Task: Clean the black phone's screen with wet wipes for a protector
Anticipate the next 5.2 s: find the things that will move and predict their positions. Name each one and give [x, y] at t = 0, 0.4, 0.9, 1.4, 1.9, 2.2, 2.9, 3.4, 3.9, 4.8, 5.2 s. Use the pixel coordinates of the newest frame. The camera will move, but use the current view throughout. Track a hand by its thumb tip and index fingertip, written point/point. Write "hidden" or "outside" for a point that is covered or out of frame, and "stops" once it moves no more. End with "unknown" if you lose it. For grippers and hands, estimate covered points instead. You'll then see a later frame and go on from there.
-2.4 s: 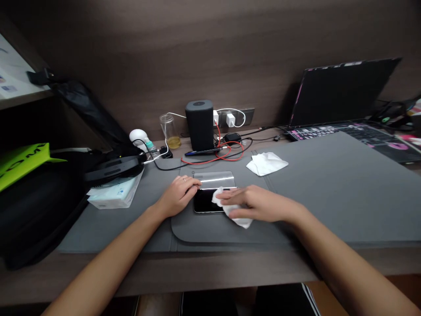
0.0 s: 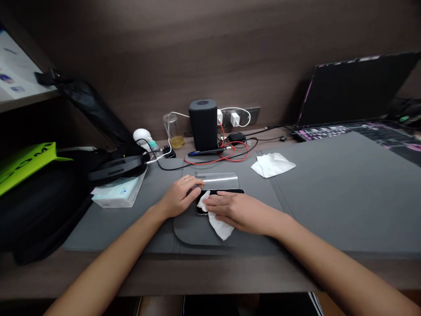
crumpled white wet wipe: [217, 219] [239, 204] [251, 202] [237, 205] [240, 202] [238, 202] [233, 209] [220, 202] [221, 210] [197, 214] [234, 210]
left hand: [200, 189]/[206, 187] [208, 216]/[212, 191] [209, 213]/[211, 193] [210, 213]/[211, 193] [209, 211]/[211, 192] [210, 211]/[212, 192] [210, 211]/[212, 193] [210, 216]/[213, 190] [211, 219]/[216, 192] [203, 210]/[214, 181] [208, 214]/[214, 183]
right hand: [216, 221]/[200, 212] [243, 204]/[226, 198] [245, 200]/[230, 198] [239, 204]/[227, 202] [236, 201]/[232, 201] [236, 202]/[231, 200] [234, 201]/[233, 203] [219, 197]/[220, 199] [223, 211]/[220, 210] [198, 213]/[200, 214] [236, 210]/[233, 214]

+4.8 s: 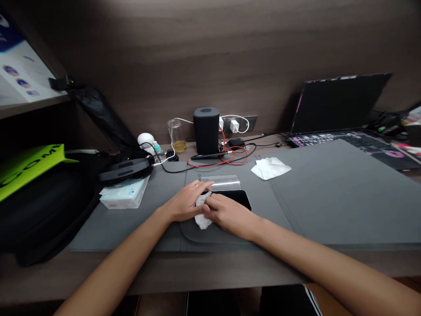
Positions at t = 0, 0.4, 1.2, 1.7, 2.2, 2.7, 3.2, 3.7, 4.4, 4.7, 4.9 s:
crumpled white wet wipe: [203, 212] [237, 208] [205, 196] [249, 182] [248, 175] stops
clear glass screen protector: [220, 183] [220, 183] [220, 183] [220, 183] [217, 181] [222, 195] [223, 199] stops
left hand: [210, 208]/[217, 183] [214, 212]/[218, 185] [199, 193]/[209, 178] [197, 189]/[202, 179] [199, 189]/[205, 177] [207, 191]/[210, 182] [210, 206]/[215, 193] [211, 215]/[217, 192] [210, 214]/[216, 196] [211, 214]/[216, 196] unknown
right hand: [203, 213]/[204, 215] [239, 209]/[235, 214] [204, 200]/[205, 205] [240, 174]/[237, 172] [226, 178]/[229, 175] [240, 197]/[237, 200] [240, 207]/[231, 187] [241, 214]/[232, 197] [242, 214]/[232, 196] [242, 214]/[232, 196] [246, 219]/[233, 194]

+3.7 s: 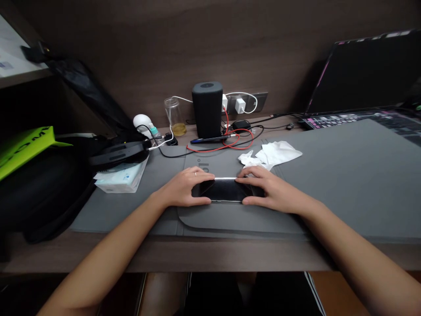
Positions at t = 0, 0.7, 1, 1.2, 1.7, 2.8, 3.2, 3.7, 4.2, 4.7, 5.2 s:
crumpled white wet wipe: [252, 161] [252, 161] [252, 161] [252, 161] [252, 161] [252, 161] [252, 167] [246, 189] [236, 192] [240, 185] [240, 183]
right hand: [243, 202]/[234, 183] [243, 201]/[234, 183] [243, 202]/[234, 183] [247, 207]/[235, 181] [251, 205]/[238, 184] [251, 188]/[241, 173] [255, 171]/[249, 168] [248, 184]/[242, 183] [241, 189]/[236, 189] [239, 186]/[236, 186] [239, 186]/[236, 186]

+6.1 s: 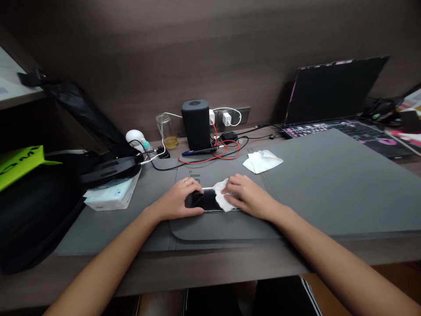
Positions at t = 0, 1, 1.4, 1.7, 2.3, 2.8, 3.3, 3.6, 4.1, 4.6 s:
crumpled white wet wipe: [224, 195] [223, 195] [219, 201] [203, 203] [226, 197] stops
blue curved-screen smartphone: [199, 152] [199, 152] [199, 152] [199, 152] [199, 152] [199, 151] [207, 140] [204, 155] [204, 157] [205, 158]
left hand: [203, 210]/[204, 195] [204, 210]/[204, 195] [203, 211]/[206, 189] [202, 208]/[207, 188] [204, 211]/[207, 187] stops
right hand: [225, 197]/[222, 197] [222, 198]/[223, 201] [216, 201]/[217, 205] [205, 205]/[205, 207] [221, 172]/[217, 167] [218, 148]/[210, 146] [217, 140]/[219, 137] [213, 153]/[214, 150] [216, 157]/[211, 151] [216, 160]/[209, 151]

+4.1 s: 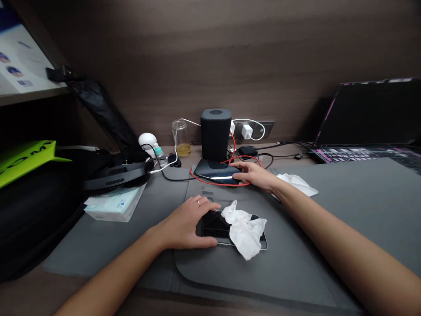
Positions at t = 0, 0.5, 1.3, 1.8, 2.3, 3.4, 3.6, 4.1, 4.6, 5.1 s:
blue curved-screen smartphone: [218, 172] [219, 174] [219, 152] [218, 179] [218, 180] [216, 182] [217, 181] [217, 181] [218, 176] [219, 174]
right hand: [232, 175]/[226, 166] [233, 178]/[224, 167] [236, 161]/[233, 149] [234, 174]/[229, 166] [234, 179]/[228, 168] [228, 188]/[224, 176] [229, 188]/[222, 176] [228, 193]/[221, 168] [228, 187]/[222, 166] [229, 183]/[223, 163]

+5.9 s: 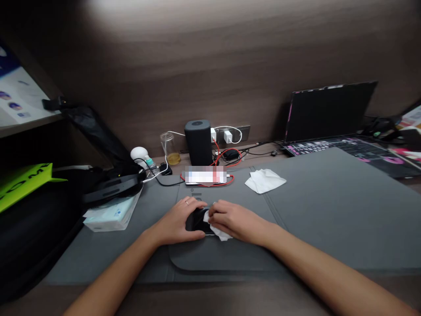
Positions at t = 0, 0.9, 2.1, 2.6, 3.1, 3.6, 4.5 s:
crumpled white wet wipe: [216, 226] [220, 227] [205, 222] [207, 230] [217, 225] [213, 221] [212, 220]
right hand: [215, 221]/[212, 225] [223, 230]/[209, 226] [208, 232]/[197, 226] [212, 234]/[202, 231] [215, 229]/[209, 228] [216, 221]/[208, 221] [215, 221]/[216, 222]

